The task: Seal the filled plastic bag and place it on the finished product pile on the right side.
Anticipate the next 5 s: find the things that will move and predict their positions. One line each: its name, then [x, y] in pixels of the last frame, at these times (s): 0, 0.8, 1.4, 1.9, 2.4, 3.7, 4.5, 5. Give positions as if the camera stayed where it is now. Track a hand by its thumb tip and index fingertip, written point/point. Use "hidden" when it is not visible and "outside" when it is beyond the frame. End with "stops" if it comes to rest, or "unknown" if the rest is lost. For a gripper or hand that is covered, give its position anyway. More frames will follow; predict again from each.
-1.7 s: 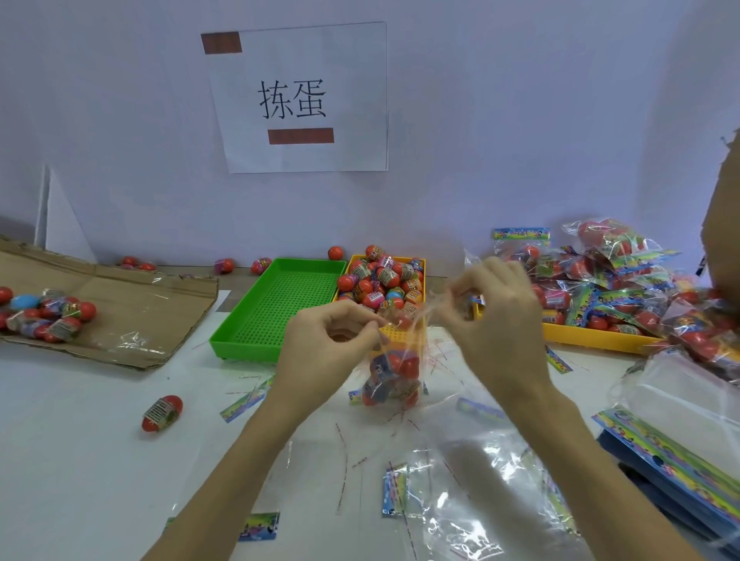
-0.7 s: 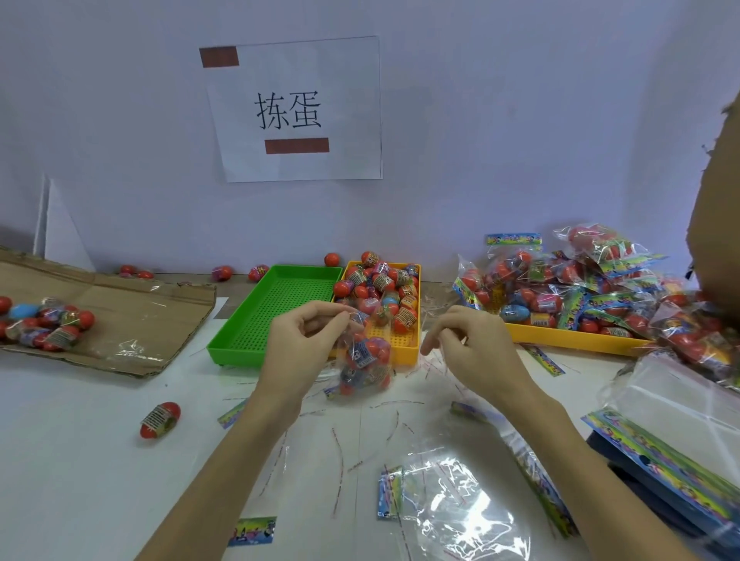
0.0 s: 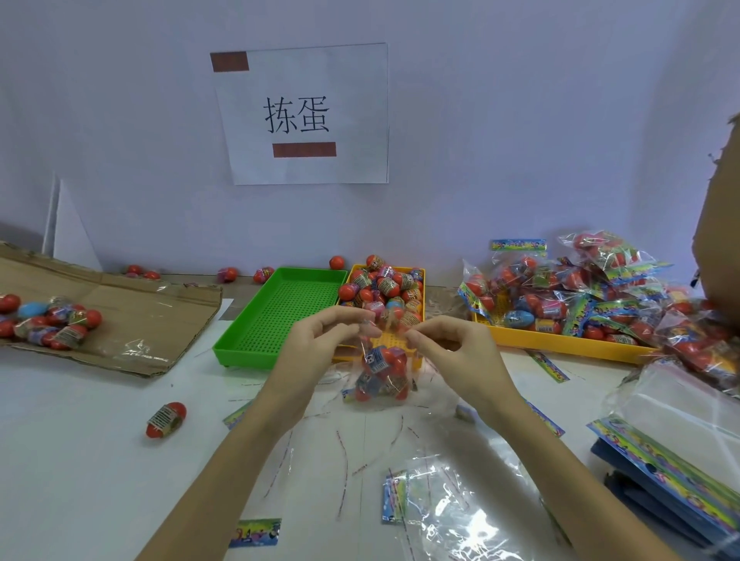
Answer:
clear bag filled with toy eggs: [383, 368] [388, 366] [393, 375] [394, 378] [391, 373] [380, 357] [390, 347] [383, 310]
left hand: [354, 328]/[372, 318] [359, 336]/[359, 329] [360, 346]/[363, 328] [357, 349]/[367, 339] [368, 350]/[367, 335] [359, 322]/[361, 327] [368, 327]/[367, 333] [389, 341]/[375, 290]
right hand: [409, 333]/[406, 334] [421, 331]/[415, 323] [432, 340]/[422, 334] [447, 343]/[421, 340] [419, 341]/[415, 336] [411, 330]/[407, 329] [422, 310]/[410, 310] [427, 311]/[412, 317]

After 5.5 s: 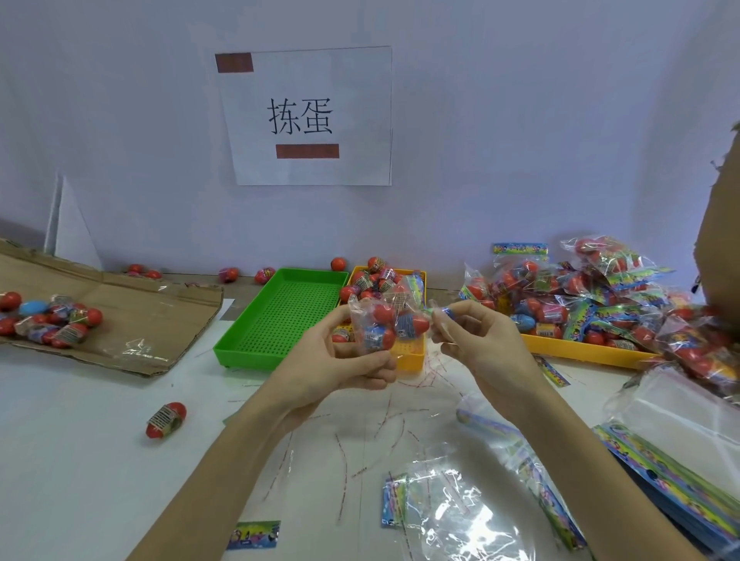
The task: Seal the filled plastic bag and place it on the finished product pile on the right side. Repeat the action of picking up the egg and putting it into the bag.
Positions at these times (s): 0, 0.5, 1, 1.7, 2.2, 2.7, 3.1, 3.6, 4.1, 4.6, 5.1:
clear bag filled with toy eggs: [390, 320] [395, 309] [381, 317] [568, 264] stops
clear plastic bag with colorful header: [469, 468] [469, 468] [469, 468] [469, 468] [471, 470] [455, 412] [431, 386] [409, 364] [382, 361] [379, 402] [386, 394]
left hand: [391, 366]/[379, 314] [366, 346]/[397, 301] [366, 321]/[356, 305] [336, 322]/[338, 318] [455, 514]/[486, 461] [423, 411]/[436, 402] [383, 331]/[378, 364] [370, 327]/[369, 336] [379, 327]/[362, 342] [386, 321]/[388, 347] [384, 343]/[381, 342]
right hand: [435, 314]/[431, 321] [414, 300]/[391, 336] [407, 332]/[387, 337] [488, 306]/[477, 301] [459, 322]/[448, 345] [434, 336]/[434, 349] [403, 354]/[394, 348] [447, 323]/[432, 331] [421, 341]/[416, 325] [417, 304]/[389, 332] [427, 338]/[425, 318]

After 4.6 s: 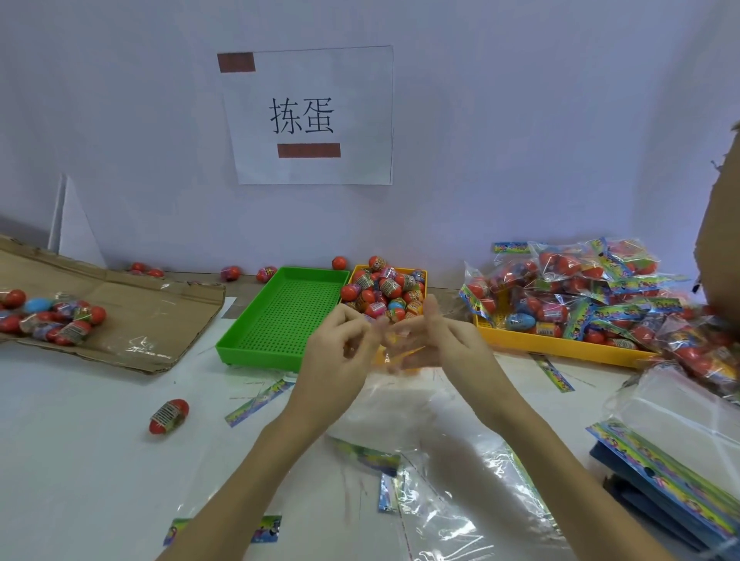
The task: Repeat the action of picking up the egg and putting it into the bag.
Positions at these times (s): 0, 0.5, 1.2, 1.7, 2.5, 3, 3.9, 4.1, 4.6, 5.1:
clear plastic bag with colorful header: [379, 399] [386, 391] [373, 390] [372, 386] [375, 394] [366, 367] [368, 362] [373, 372] stops
red toy egg with orange wrapper: hidden hidden hidden hidden hidden hidden [398, 328] [407, 302] [394, 315] [413, 317]
left hand: [386, 319]/[389, 345] [385, 341]/[381, 340] [402, 389]/[385, 307] [396, 378]/[395, 323] [417, 410]/[413, 326] [385, 369]/[381, 325] [389, 359]/[379, 330] [397, 367]/[392, 333] [402, 366]/[395, 329] [383, 333]/[394, 318]
right hand: [417, 303]/[389, 330] [427, 336]/[425, 316] [393, 353]/[391, 347] [380, 358]/[381, 347] [394, 356]/[381, 359] [423, 307]/[405, 322] [418, 307]/[427, 281] [407, 314]/[415, 287] [401, 324]/[395, 298] [413, 311]/[413, 306]

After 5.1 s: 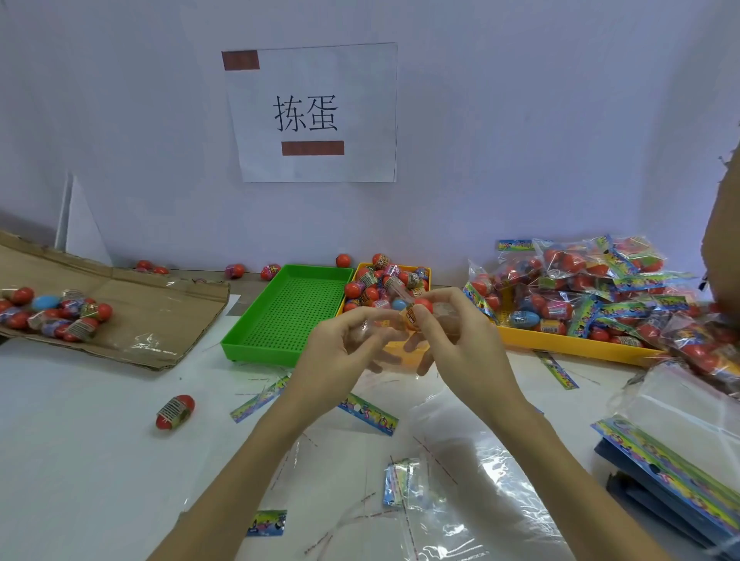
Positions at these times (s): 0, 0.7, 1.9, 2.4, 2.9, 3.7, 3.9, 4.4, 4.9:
clear plastic bag with colorful header: [379, 365] [390, 368] hidden [367, 364] [361, 364] [379, 360] [379, 362] [379, 364] [387, 359]
red toy egg with orange wrapper: [417, 313] [393, 332] hidden [348, 367] [353, 367] [375, 373] [378, 372] [374, 375] [367, 349]
red toy egg with green barcode wrapper: [175, 412] [175, 412] [175, 412] [265, 351] [361, 286] [405, 317] [400, 315] [379, 362] [388, 345]
left hand: [387, 329]/[398, 315] [408, 346]/[406, 315] unknown
right hand: [417, 307]/[417, 302] [401, 318]/[401, 318] [196, 387]/[171, 378] unknown

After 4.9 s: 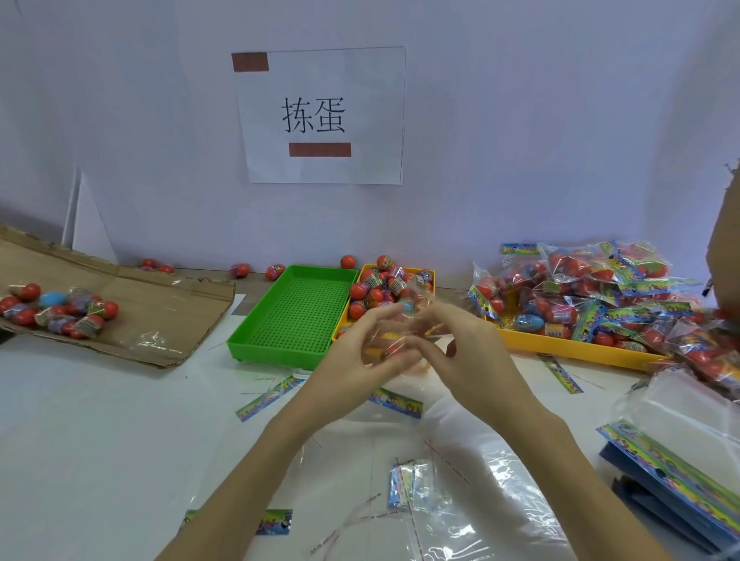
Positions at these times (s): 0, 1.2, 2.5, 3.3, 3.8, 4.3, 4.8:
clear plastic bag with colorful header: [393, 361] [392, 368] [333, 329] [389, 368] stops
red toy egg with orange wrapper: [373, 350] [369, 354] [325, 355] [377, 381] [373, 380] [379, 386] [381, 387]
red toy egg with green barcode wrapper: [394, 347] [390, 350] [342, 347] [397, 381] [391, 380] [397, 387] [400, 386]
red toy egg with pink wrapper: hidden hidden hidden [397, 307] [403, 313] [401, 320] [396, 332]
left hand: [414, 350]/[408, 309] [422, 369]/[410, 329] [332, 315]/[330, 303] [403, 351]/[399, 329] [400, 342]/[398, 322] [404, 351]/[400, 318] [403, 347]/[400, 315]
right hand: [409, 339]/[409, 327] [408, 338]/[403, 346] [370, 344]/[353, 337] [396, 321]/[407, 297] [406, 324]/[408, 306] [409, 330]/[400, 296] [410, 347]/[394, 297]

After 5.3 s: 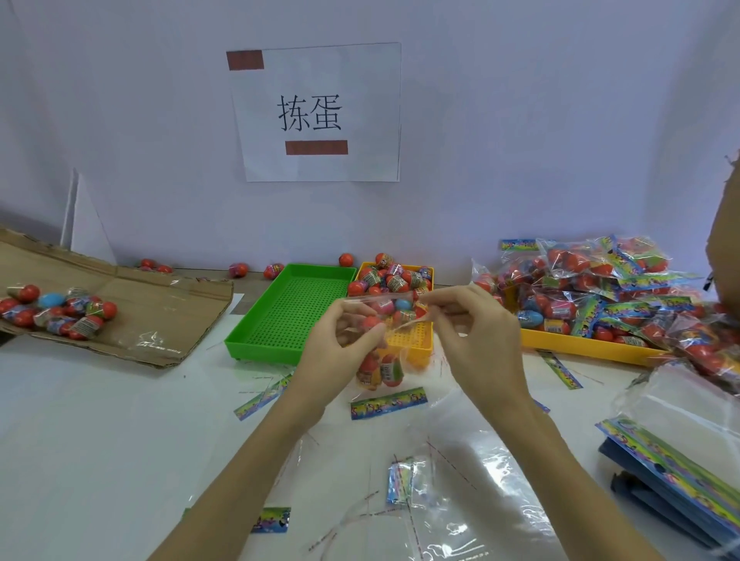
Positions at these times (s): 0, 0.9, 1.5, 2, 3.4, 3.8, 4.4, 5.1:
clear plastic bag with colorful header: [387, 356] [393, 360] [338, 333] [324, 347] [383, 355] stops
red toy egg with orange wrapper: [370, 375] [377, 379] [329, 354] [314, 368] [372, 376] stops
red toy egg with green barcode wrapper: [392, 370] [400, 376] [348, 344] [332, 362] [389, 374] [385, 374] [382, 375] [388, 378]
red toy egg with pink wrapper: [372, 331] [379, 342] [327, 328] hidden [375, 339] [372, 339] [373, 341] [384, 363]
left hand: [382, 329]/[374, 319] [396, 337]/[387, 319] [325, 305]/[319, 293] [317, 315]/[315, 299] [395, 343]/[385, 307] [392, 343]/[389, 305] [391, 344]/[388, 308] [393, 340]/[383, 285]
right hand: [435, 309]/[424, 299] [439, 307]/[438, 287] [409, 330]/[396, 322] [350, 346]/[336, 330] [400, 323]/[386, 303] [408, 316]/[399, 293] [400, 326]/[403, 314] [408, 320]/[400, 302]

